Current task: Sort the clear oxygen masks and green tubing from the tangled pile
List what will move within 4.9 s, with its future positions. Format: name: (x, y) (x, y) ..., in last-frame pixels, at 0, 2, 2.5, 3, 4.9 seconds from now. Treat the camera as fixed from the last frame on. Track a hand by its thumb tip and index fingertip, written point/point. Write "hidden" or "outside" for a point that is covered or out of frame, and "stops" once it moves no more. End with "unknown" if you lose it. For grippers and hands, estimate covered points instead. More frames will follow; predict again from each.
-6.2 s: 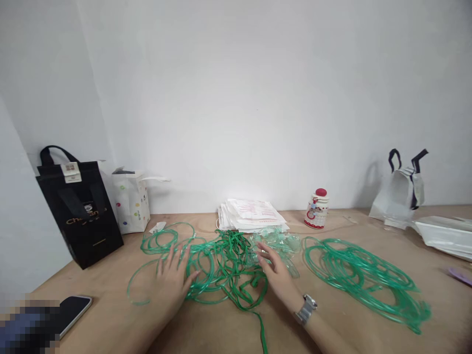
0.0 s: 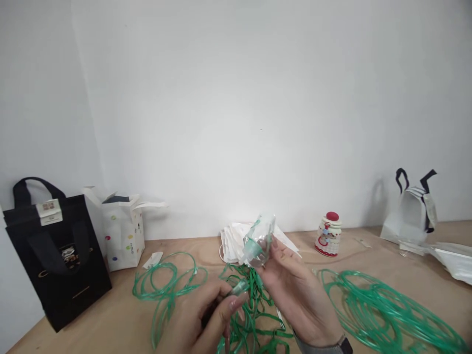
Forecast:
clear oxygen mask: (259, 242) (258, 262) (260, 269) (251, 273) (193, 253)
coiled green tubing: (184, 313) hidden hidden (206, 326) (202, 310)
right hand: (273, 239)/(269, 237) (267, 259)/(272, 273) (265, 268)/(268, 276) (255, 276)/(260, 285) (252, 275)/(253, 270)

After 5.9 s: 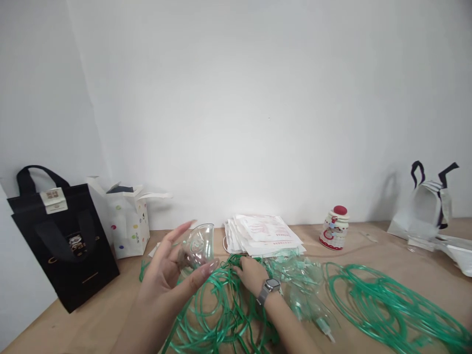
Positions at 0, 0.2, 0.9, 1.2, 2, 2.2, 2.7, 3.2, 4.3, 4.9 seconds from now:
clear oxygen mask: (198, 247) (201, 252) (271, 300) (273, 311) (232, 263) (228, 257) (233, 262) (219, 256) (234, 268) (231, 269)
coiled green tubing: (206, 315) (207, 316) (193, 307) (194, 305) (219, 313) (218, 315) (220, 320) (215, 320) (210, 322) (205, 326)
green elastic strap: (236, 263) (237, 261) (258, 253) (260, 247) (292, 250) (280, 278) (257, 256) hidden (259, 286) (257, 290)
left hand: (213, 255)/(194, 223) (218, 264)/(205, 237) (290, 342)/(276, 286) outside/(280, 297) (245, 283)/(232, 250) (241, 273)/(226, 239) (244, 284)/(231, 235) (234, 271)/(221, 235) (229, 278)/(229, 250) (226, 279)/(226, 251)
right hand: (235, 265)/(237, 259) (233, 258)/(235, 260) (256, 240)/(251, 244) (271, 232)/(261, 227) (335, 222)/(332, 223) (305, 247)/(296, 250) (262, 244)/(258, 251) unknown

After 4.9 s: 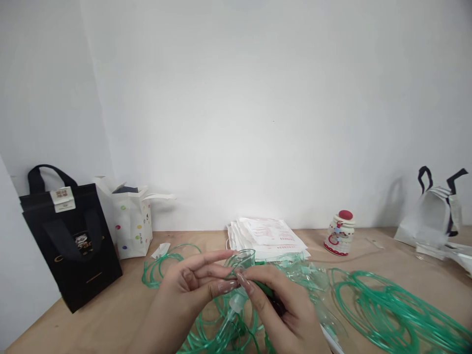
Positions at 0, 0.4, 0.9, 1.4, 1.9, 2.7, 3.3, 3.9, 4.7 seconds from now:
green elastic strap: (267, 293) (268, 291) (264, 273) (265, 275) (274, 302) (282, 278) (271, 318) stops
left hand: (235, 282)/(235, 254) (236, 282)/(237, 256) (234, 280)/(237, 255) (236, 283)/(235, 249) (237, 281)/(235, 249) (221, 261)/(221, 244) (220, 263)/(223, 241) (219, 257)/(216, 239) (239, 290)/(222, 255)
right hand: (248, 285)/(235, 280) (248, 287)/(236, 287) (252, 287)/(237, 280) (258, 291)/(245, 284) (254, 289)/(247, 284) (275, 272)/(272, 246) (262, 278)/(265, 289) (256, 283)/(256, 289) (255, 278)/(254, 286)

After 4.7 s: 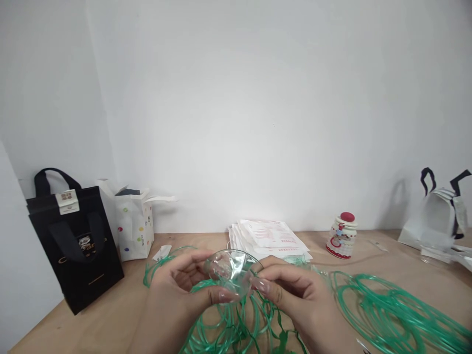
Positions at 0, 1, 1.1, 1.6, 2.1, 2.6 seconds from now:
clear oxygen mask: (233, 272) (238, 264) (239, 265) (241, 266) (244, 272) (238, 264)
coiled green tubing: (218, 326) (232, 327) (233, 327) (233, 327) (229, 328) (225, 327)
green elastic strap: (273, 321) (275, 301) (276, 301) (275, 301) (276, 299) (252, 271)
left hand: (238, 291)/(221, 257) (236, 276)/(243, 264) (238, 278)/(245, 264) (237, 276)/(230, 246) (237, 281)/(234, 262) (226, 277)/(220, 247)
right hand: (254, 280)/(253, 288) (251, 280)/(245, 295) (252, 280)/(246, 297) (251, 282)/(241, 295) (252, 277)/(241, 288) (253, 281)/(247, 293)

